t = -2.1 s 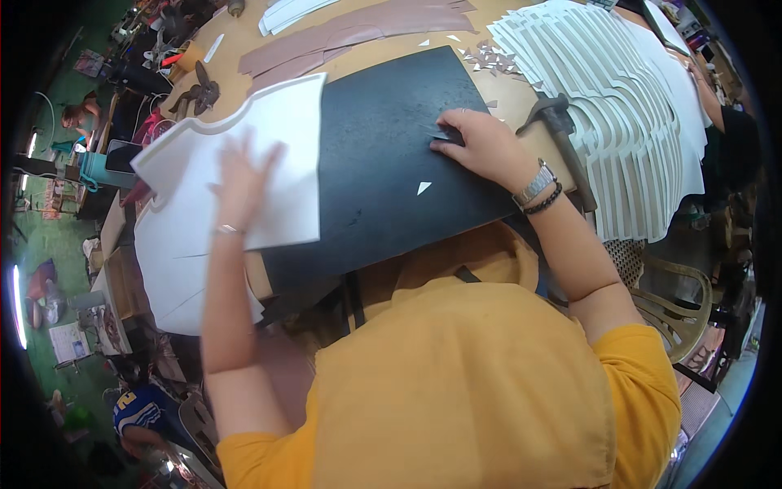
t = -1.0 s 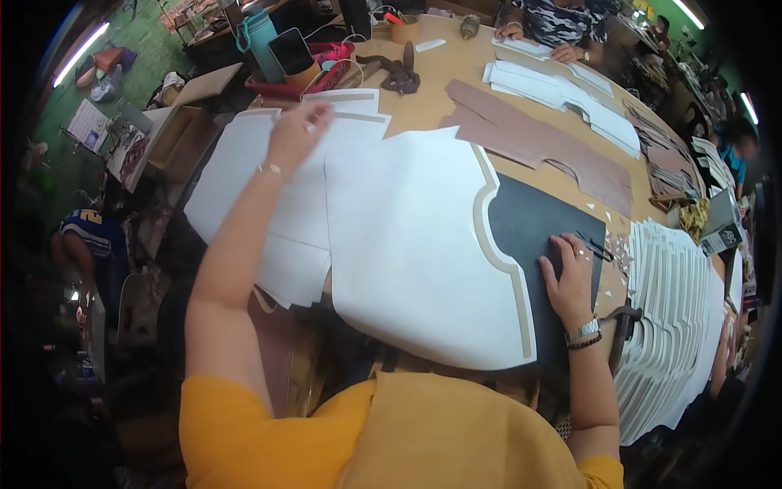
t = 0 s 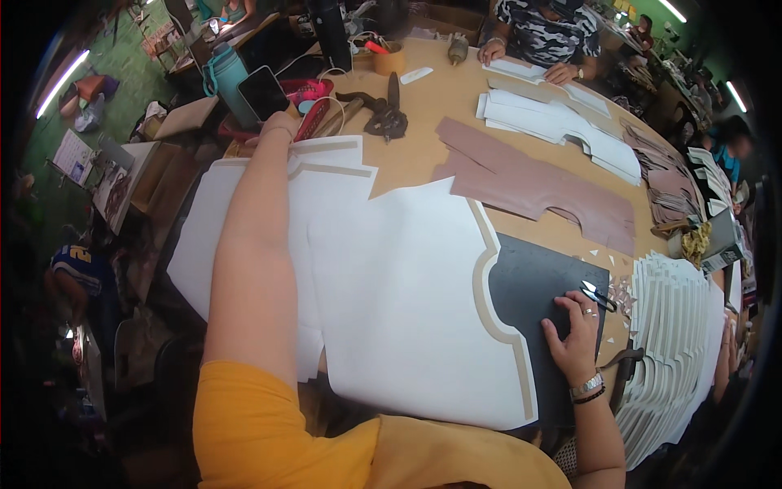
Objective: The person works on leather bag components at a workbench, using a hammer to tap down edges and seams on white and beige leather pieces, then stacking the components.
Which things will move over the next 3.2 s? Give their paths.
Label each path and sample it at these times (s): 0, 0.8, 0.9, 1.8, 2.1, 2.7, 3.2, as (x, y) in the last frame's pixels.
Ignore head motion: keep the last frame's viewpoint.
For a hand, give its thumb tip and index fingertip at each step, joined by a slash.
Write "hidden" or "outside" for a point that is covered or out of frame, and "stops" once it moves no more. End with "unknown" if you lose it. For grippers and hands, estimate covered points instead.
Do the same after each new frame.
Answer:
round black earbud case: hidden (282, 135) (277, 148) (318, 123) (315, 171) (337, 179) (455, 287)
white charging cable: (328, 103) (322, 126) (326, 123) (352, 128) (344, 167) (282, 129) (415, 217)
left hand: (305, 118)/(284, 125) (295, 137)/(269, 125) (294, 148)/(271, 133) (333, 129)/(323, 113) (300, 123)/(294, 107) (346, 196)/(340, 170) (457, 307)/(448, 278)
right hand: (547, 325)/(561, 303) (551, 319)/(565, 302) (548, 317)/(562, 300) (548, 319)/(562, 303) (547, 320)/(562, 303) (554, 315)/(568, 300) (450, 317)/(465, 276)

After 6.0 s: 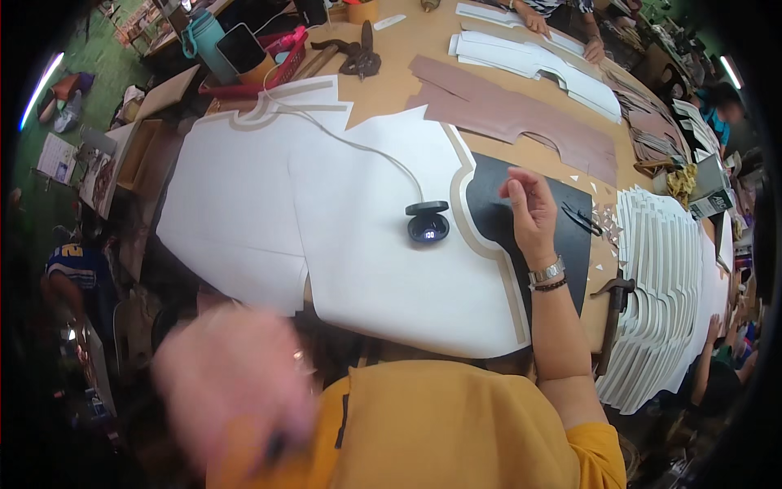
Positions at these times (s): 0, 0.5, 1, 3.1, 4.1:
white leather panel with beige edge tape: (393, 244) (393, 244) (393, 244) (412, 253) (403, 239)
black thread snips: (580, 219) (580, 219) (580, 219) (580, 219) (480, 95)
right hand: (511, 185)/(508, 173) (500, 182)/(497, 175) (495, 184)/(490, 178) unknown

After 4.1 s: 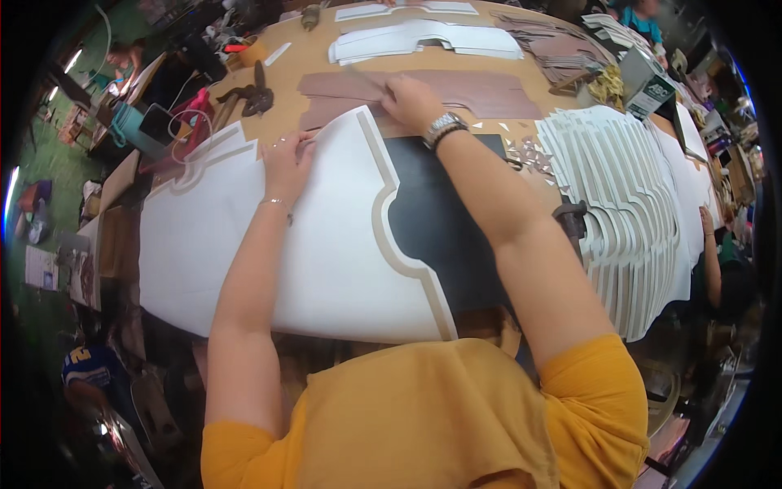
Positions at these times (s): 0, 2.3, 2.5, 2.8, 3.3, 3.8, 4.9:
black thread snips: (373, 84) (476, 215) (479, 215) (479, 209) (469, 243) (451, 246) (462, 236)
right hand: (384, 101)/(384, 89) (470, 221)/(472, 233) (474, 217)/(472, 230) (472, 214)/(469, 225) (459, 235)/(466, 258) (442, 242)/(464, 262) (453, 233)/(469, 255)

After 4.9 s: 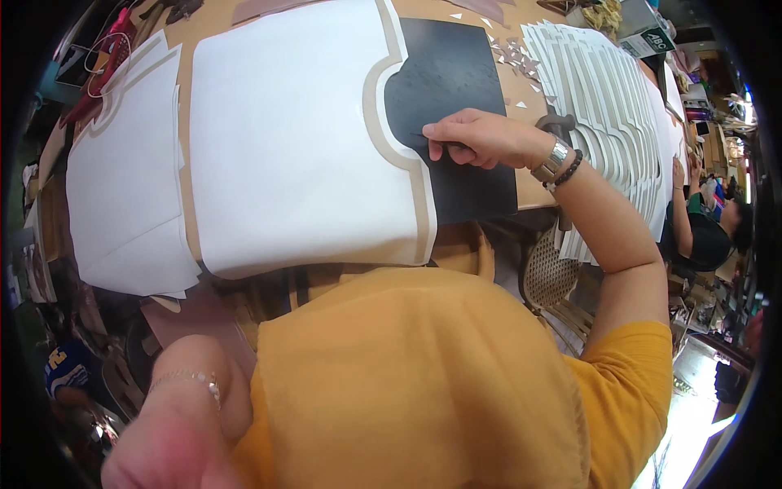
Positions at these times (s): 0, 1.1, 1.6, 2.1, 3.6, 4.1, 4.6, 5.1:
black thread snips: (430, 138) (415, 147) (416, 141) (416, 141) (405, 67) (405, 69) (403, 73) (400, 77)
right hand: (425, 132)/(443, 160) (411, 137)/(437, 159) (415, 132)/(440, 157) (415, 131)/(440, 157) (406, 79)/(422, 72) (409, 80)/(425, 74) (407, 83)/(425, 76) (406, 87)/(422, 80)

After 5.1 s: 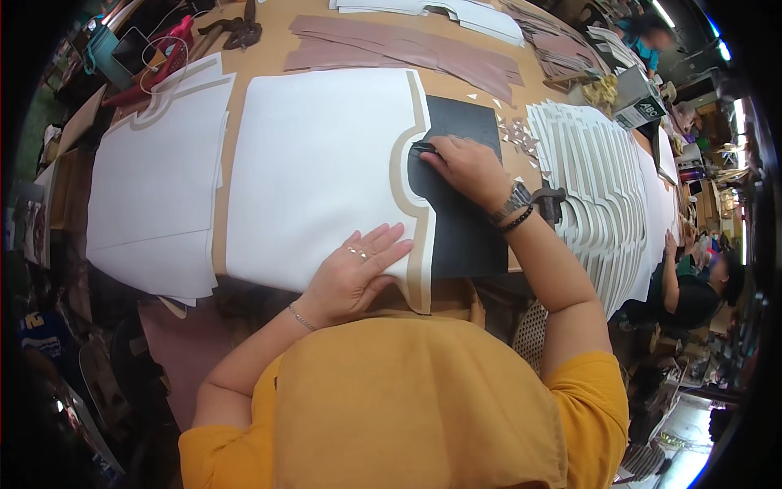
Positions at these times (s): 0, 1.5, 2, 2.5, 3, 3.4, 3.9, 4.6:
white leather panel with beige edge tape: (320, 183) (360, 206) (387, 231) (411, 224) (417, 228) (408, 228) (403, 220) (400, 233)
black thread snips: (424, 148) (535, 161) stops
dark metal hammer: (551, 207) (551, 207) (551, 207) (550, 207) (549, 208) (549, 209) (488, 146) (469, 156)
left hand: (388, 274)/(408, 243) (393, 246)/(348, 183) (351, 292)/(314, 235) (438, 152)/(434, 139) (436, 155)/(443, 148) (422, 151)/(426, 146) (410, 159)/(413, 155) (408, 177)/(409, 169)
right hand: (426, 156)/(439, 152) (490, 204)/(506, 178) (489, 182)/(491, 168) (464, 149)/(458, 137) (479, 154)/(467, 136) (542, 231)/(555, 216) (486, 167)/(496, 168) (471, 185)/(484, 182)

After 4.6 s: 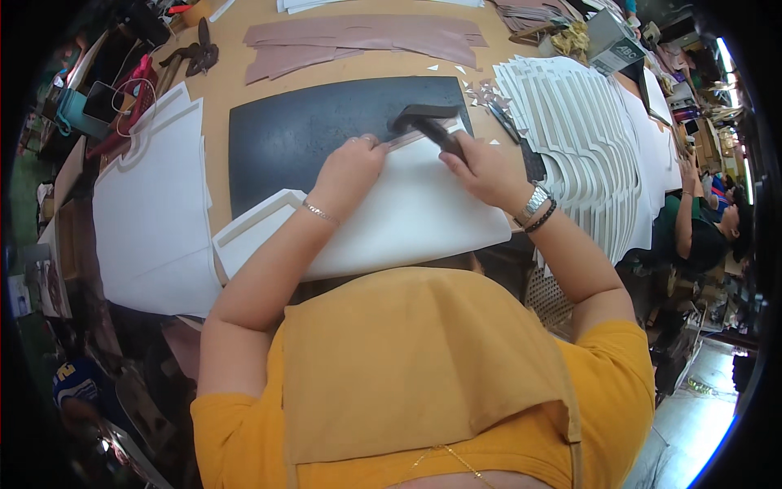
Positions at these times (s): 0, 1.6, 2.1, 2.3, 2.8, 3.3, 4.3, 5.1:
white leather panel with beige edge tape: (385, 214) (372, 212) (379, 215) (379, 216) (376, 218) (375, 220) (371, 220) (397, 193)
dark metal hammer: (435, 130) (436, 133) (439, 141) (439, 141) (432, 132) (431, 141) (425, 149) (398, 100)
left hand: (383, 160)/(383, 151) (392, 160)/(378, 153) (393, 155)/(389, 149) (392, 158)/(395, 147) (389, 156)/(388, 148) (389, 165)/(386, 159) (380, 177)/(379, 171) (368, 140)/(362, 130)
right hand: (444, 157)/(459, 152) (446, 160)/(461, 157) (445, 167)/(461, 164) (445, 166)/(460, 161) (441, 157)/(455, 149) (446, 163)/(458, 153) (442, 171)/(457, 160) (417, 124)/(430, 118)

